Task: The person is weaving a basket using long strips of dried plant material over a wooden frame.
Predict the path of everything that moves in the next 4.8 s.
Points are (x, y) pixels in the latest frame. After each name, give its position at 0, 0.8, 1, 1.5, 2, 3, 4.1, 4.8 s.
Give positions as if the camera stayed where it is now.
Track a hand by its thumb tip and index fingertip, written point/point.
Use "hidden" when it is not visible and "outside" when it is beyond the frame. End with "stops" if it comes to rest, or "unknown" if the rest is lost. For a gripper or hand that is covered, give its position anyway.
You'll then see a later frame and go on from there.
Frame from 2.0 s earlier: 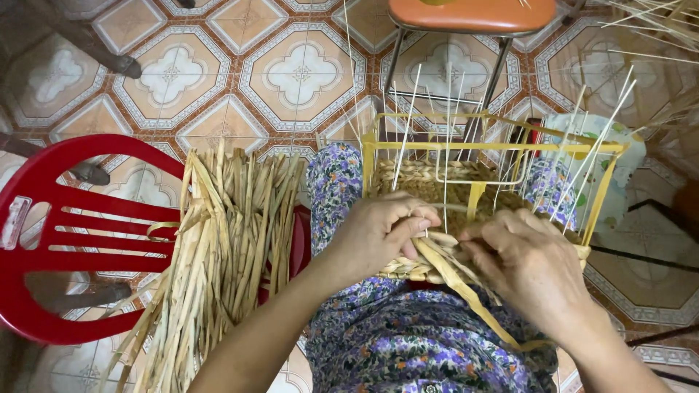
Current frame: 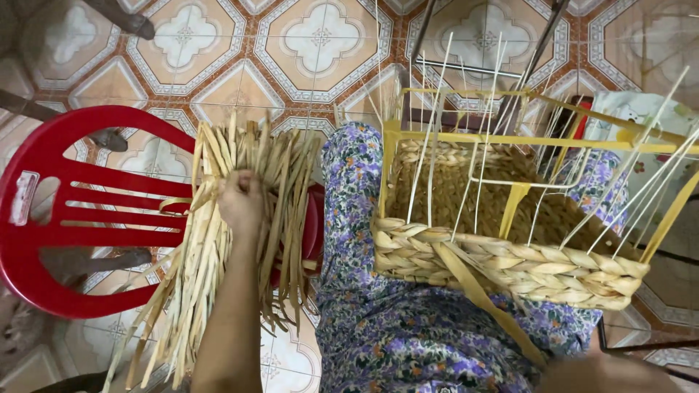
partly woven basket on yellow frame: (513, 213) (517, 206) (512, 203) (508, 199) (506, 200) (509, 196) (493, 192) (488, 197)
wide dried plant strip: (486, 300) (490, 300) (489, 298) (486, 315) (458, 268) (521, 313) (560, 257) (552, 278)
long dried plant strip: hidden hidden (694, 279) (623, 292) (570, 279) (616, 231) (469, 257) (651, 192)
left hand: (251, 176)/(251, 178) (438, 250)/(437, 223) (447, 244)/(445, 230) (434, 265)/(429, 260) (451, 232)/(454, 228) (463, 218)/(465, 216) (467, 216)/(458, 205) (483, 261)/(472, 254)

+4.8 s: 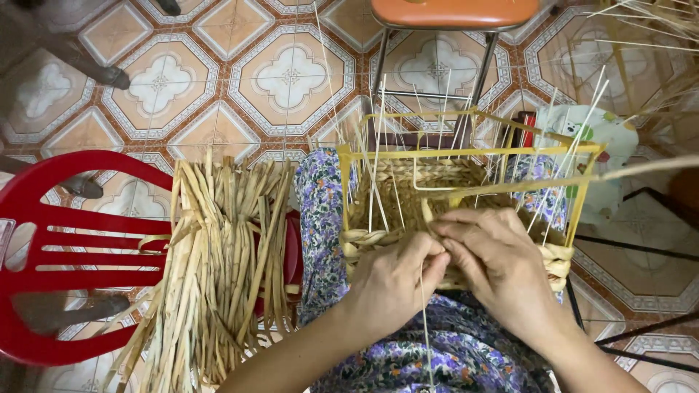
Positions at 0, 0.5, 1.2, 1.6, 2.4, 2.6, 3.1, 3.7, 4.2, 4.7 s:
wide dried plant strip: (512, 270) (510, 284) (501, 279) (501, 282) (559, 292) (576, 294) (620, 302) (560, 241) (555, 237) (547, 227)
long dried plant strip: (568, 181) (483, 305) (521, 207) (584, 217) (603, 207) (599, 176) (643, 251) (489, 253) (494, 324) (481, 326)
left hand: (447, 256)/(437, 250) (449, 228)/(439, 241) (441, 223)/(445, 225) (457, 256)/(471, 242) (459, 239)/(464, 229) (458, 239)/(467, 205) (464, 234)/(467, 222) (459, 243)/(462, 230) (457, 235)/(458, 230) (457, 235)/(457, 236)
right hand: (449, 243)/(449, 222) (470, 207)/(472, 179) (553, 232)/(541, 222) (637, 267)/(636, 262) (501, 271)/(494, 239) (491, 257)/(491, 233) (486, 269)/(495, 250) (514, 273)/(526, 253) (491, 281)/(481, 246) (487, 278)/(495, 269)

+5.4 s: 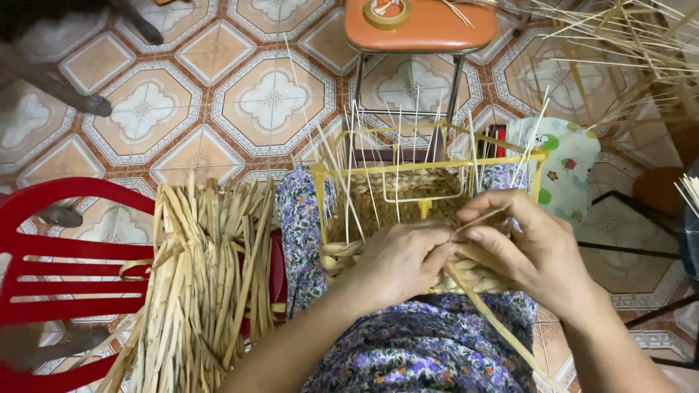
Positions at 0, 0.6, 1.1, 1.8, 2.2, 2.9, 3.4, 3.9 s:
wide dried plant strip: (481, 221) (478, 256) (481, 265) (487, 279) (496, 250) (506, 260) (513, 269) (533, 285)
long dried plant strip: (497, 322) (503, 329) (567, 278) (604, 226) (492, 283) (513, 238) (572, 209) (522, 243)
left hand: (449, 249)/(448, 250) (450, 237)/(464, 227) (470, 254)/(468, 251) (459, 243)/(461, 243) (462, 240)/(465, 238) (486, 261)/(477, 228) (473, 245)/(467, 244) (484, 246)/(486, 242)
right hand: (475, 234)/(475, 213) (499, 275)/(504, 260) (522, 279)/(508, 257) (494, 261)/(494, 243) (524, 266)/(550, 257) (533, 271)/(534, 248) (568, 219)/(557, 220) (536, 271)/(540, 242)

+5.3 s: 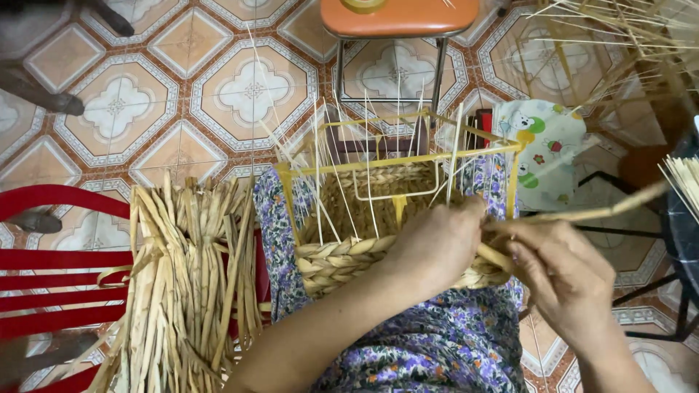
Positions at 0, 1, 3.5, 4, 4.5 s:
long dried plant strip: (590, 214) (509, 262) stops
long dried plant strip: hidden hidden (608, 287) (514, 231) (491, 230)
left hand: (480, 220)/(473, 229) (234, 249)/(230, 238) (463, 300)/(465, 282) (498, 235)/(491, 228) (488, 256)/(480, 249)

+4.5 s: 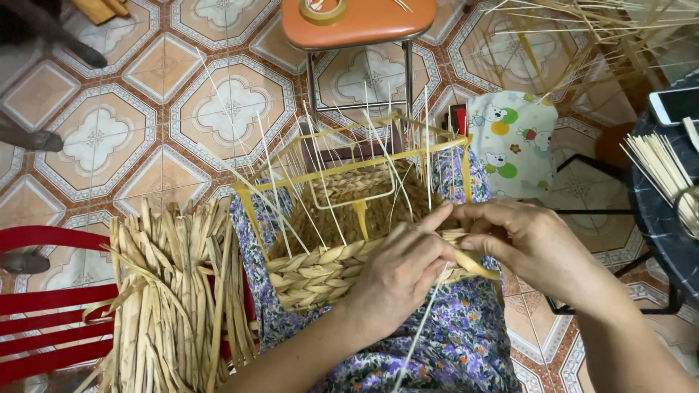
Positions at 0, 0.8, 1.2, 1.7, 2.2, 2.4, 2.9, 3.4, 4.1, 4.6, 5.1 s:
partly woven basket on yellow frame: (366, 216) (364, 219) (366, 218) (369, 219) (366, 216) (366, 216) (370, 220) (310, 147) (389, 201) (385, 201) (397, 210)
long dried plant strip: (453, 235) (485, 238) (540, 135) (437, 146) (537, 204) (553, 198) (464, 140) (349, 65) (354, 204) (351, 216) (347, 171)
left hand: (453, 260)/(443, 255) (472, 245)/(465, 232) (473, 246)/(454, 243) (463, 226)/(460, 222) (464, 233)/(463, 213) (457, 234)/(463, 221) (486, 224)/(474, 210) (315, 80)/(298, 68) (259, 235)/(260, 216) (260, 233)/(255, 222) (268, 236)/(270, 232)
right hand: (470, 242)/(461, 216) (504, 249)/(509, 230) (475, 234)/(463, 217) (484, 191)/(474, 186) (576, 183)/(554, 184) (544, 237)/(517, 225) (481, 222)/(467, 210) (494, 193)/(493, 165) (489, 215)/(492, 198) (484, 223)/(500, 204) (319, 243)/(307, 233)

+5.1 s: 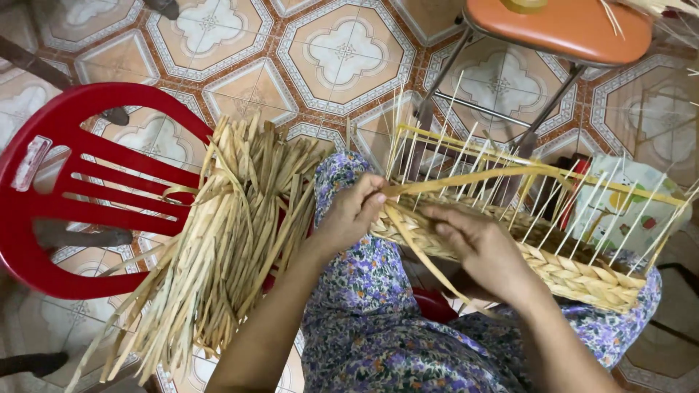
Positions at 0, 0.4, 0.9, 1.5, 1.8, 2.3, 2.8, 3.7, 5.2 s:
partly woven basket on yellow frame: (522, 231) (513, 225) (516, 224) (517, 222) (520, 222) (520, 218) (521, 216) (531, 219) (528, 215)
long dried plant strip: (502, 171) (470, 167) (435, 210) (431, 211) (476, 169) (459, 195) (441, 239) (481, 172) (472, 215)
left hand: (382, 196)/(384, 193) (376, 189)/(380, 188) (396, 189)/(401, 191) (403, 191)/(404, 187) (409, 196)/(402, 198) (414, 192)/(414, 197) (403, 178)/(406, 164) (422, 190)/(419, 194) (450, 218)/(448, 212)
right hand: (440, 228)/(428, 213) (407, 194)/(399, 189) (454, 215)/(462, 210) (445, 223)/(436, 201) (443, 217)/(439, 206) (410, 233)/(414, 226) (448, 228)/(454, 213) (460, 200)/(453, 186) (495, 229)/(494, 212)

